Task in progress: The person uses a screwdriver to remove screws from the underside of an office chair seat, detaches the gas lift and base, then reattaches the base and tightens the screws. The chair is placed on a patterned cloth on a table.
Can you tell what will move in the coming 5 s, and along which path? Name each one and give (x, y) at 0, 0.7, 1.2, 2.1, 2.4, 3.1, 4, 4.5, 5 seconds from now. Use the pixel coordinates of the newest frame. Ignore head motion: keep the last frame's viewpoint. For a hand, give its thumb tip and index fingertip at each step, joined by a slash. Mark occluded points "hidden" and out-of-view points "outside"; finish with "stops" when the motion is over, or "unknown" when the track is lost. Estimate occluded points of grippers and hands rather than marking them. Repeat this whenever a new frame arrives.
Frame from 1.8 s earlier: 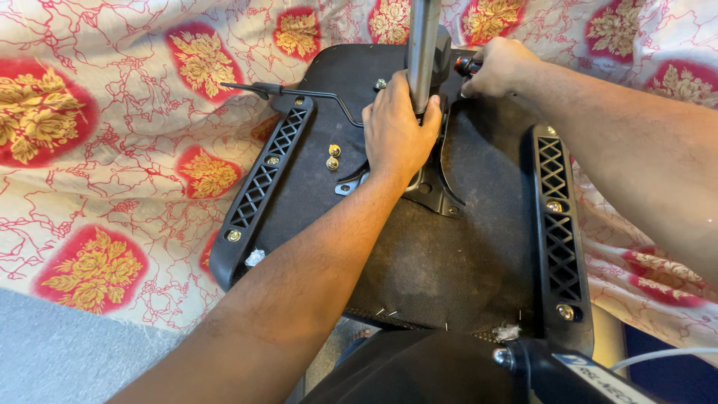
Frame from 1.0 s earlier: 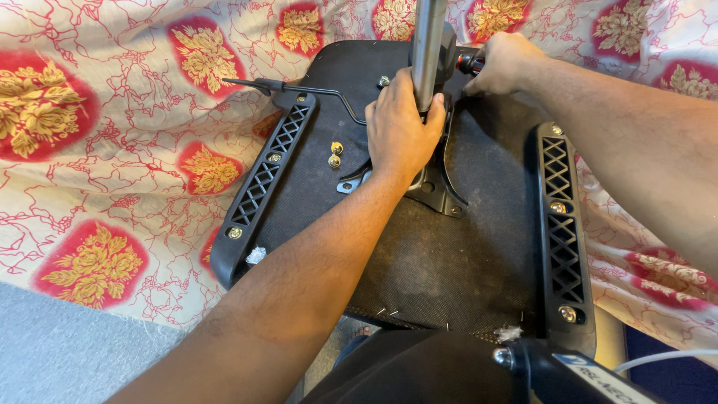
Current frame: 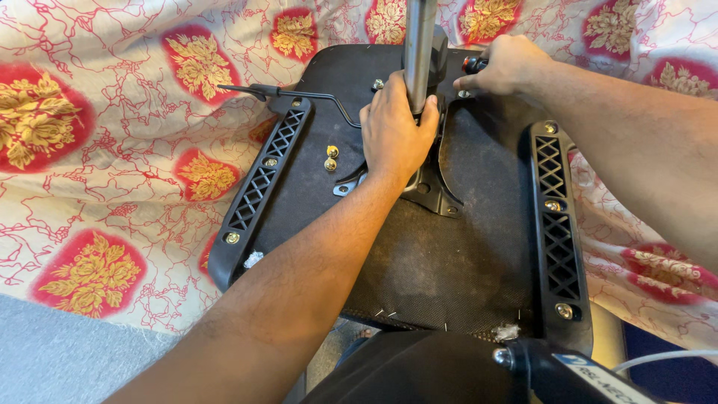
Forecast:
red and black screwdriver: (489, 71) (482, 73) (484, 72) (482, 72) (485, 74) (488, 76) (523, 80) (480, 67) (519, 70)
brass screw with washer: (463, 94) (461, 94) (462, 93) (461, 95) (461, 94) (463, 94) (493, 77) (462, 86) (471, 86)
right hand: (463, 91)/(487, 74) (459, 95)/(483, 74) (460, 93)/(480, 75) (459, 92)/(486, 85) (458, 95)/(480, 78) (459, 93)/(481, 98) (482, 72)/(487, 70) (469, 91)/(475, 66) (472, 74)/(484, 69)

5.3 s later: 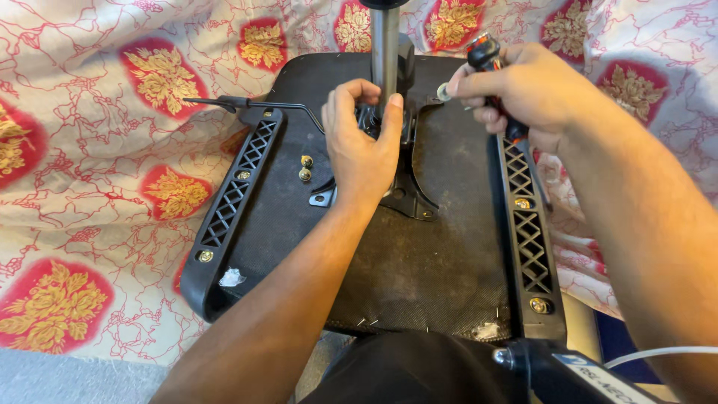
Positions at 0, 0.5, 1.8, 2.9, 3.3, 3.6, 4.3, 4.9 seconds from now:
red and black screwdriver: (510, 118) (451, 215) (367, 226) (349, 208) (358, 214) (362, 212) (317, 48) (358, 9)
brass screw with washer: (445, 92) (394, 175) (327, 185) (305, 173) (307, 165) (310, 161) (308, 155) (308, 155)
left hand: (398, 99)/(375, 90) (385, 176)/(390, 173) (325, 189)/(334, 178) (299, 179)/(312, 166) (304, 166)/(311, 164) (304, 156)/(305, 151) (320, 44)/(322, 23) (368, 1)/outside
right hand: (456, 92)/(460, 92) (410, 173)/(404, 173) (325, 194)/(332, 179) (307, 171)/(313, 170) (327, 154)/(324, 159) (352, 152)/(339, 147) (347, 65)/(364, 15) (396, 79)/(412, 43)

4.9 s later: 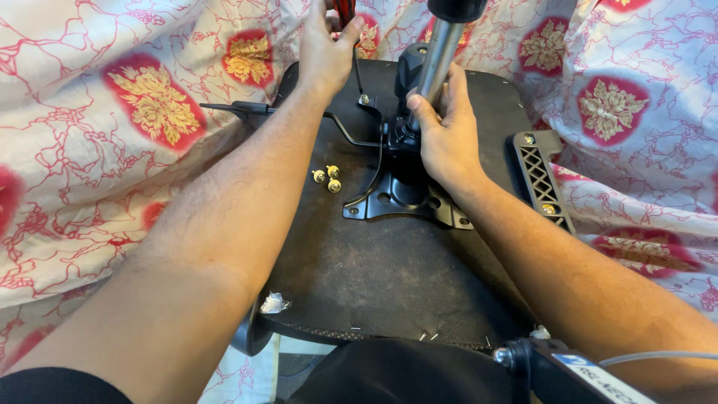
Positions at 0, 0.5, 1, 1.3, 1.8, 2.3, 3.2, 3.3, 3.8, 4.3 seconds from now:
red and black screwdriver: (350, 28) (348, 30) (344, 28) (344, 27) (336, 132) (377, 234) (365, 229) stops
left hand: (361, 21)/(346, 2) (358, 20)/(344, 2) (365, 24)/(348, 20) (358, 23)/(340, 21) (351, 156)/(352, 137) (380, 256)/(383, 225) (356, 90)/(356, 74) (361, 98)/(361, 82) (364, 100)/(356, 80) (364, 105)/(361, 89)
right hand: (412, 100)/(428, 66) (409, 100)/(425, 69) (409, 100)/(426, 67) (409, 101)/(425, 67) (408, 102)/(423, 73) (407, 106)/(421, 79) (389, 251)/(373, 221) stops

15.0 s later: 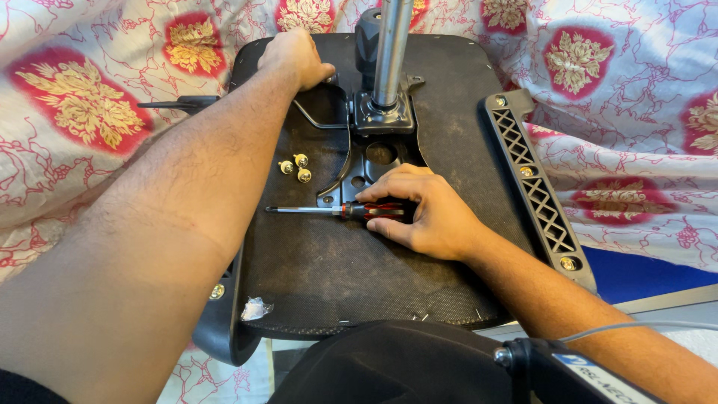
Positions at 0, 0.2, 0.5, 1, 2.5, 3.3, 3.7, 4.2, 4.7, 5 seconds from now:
red and black screwdriver: (348, 210) (348, 210) (347, 209) (346, 210) (347, 210) (346, 209) (347, 209) (348, 210) (347, 207) (359, 178)
brass screw with washer: (331, 77) (329, 77) hidden hidden hidden (332, 76) hidden hidden hidden outside
left hand: (328, 72)/(314, 64) (330, 69)/(316, 60) (330, 75)/(314, 60) (329, 77)/(320, 67) (330, 75)/(322, 67) (333, 73)/(324, 67) (324, 45)/(317, 48) (329, 79)/(320, 71) (325, 49)/(314, 48) outside
right hand: (373, 230)/(362, 200) (374, 230)/(362, 200) (373, 229)/(362, 199) (372, 230)/(362, 199) (373, 230)/(362, 199) (373, 229)/(363, 198) (374, 229)/(362, 198) (373, 229)/(362, 198) (374, 225)/(364, 198) (384, 199)/(376, 168)

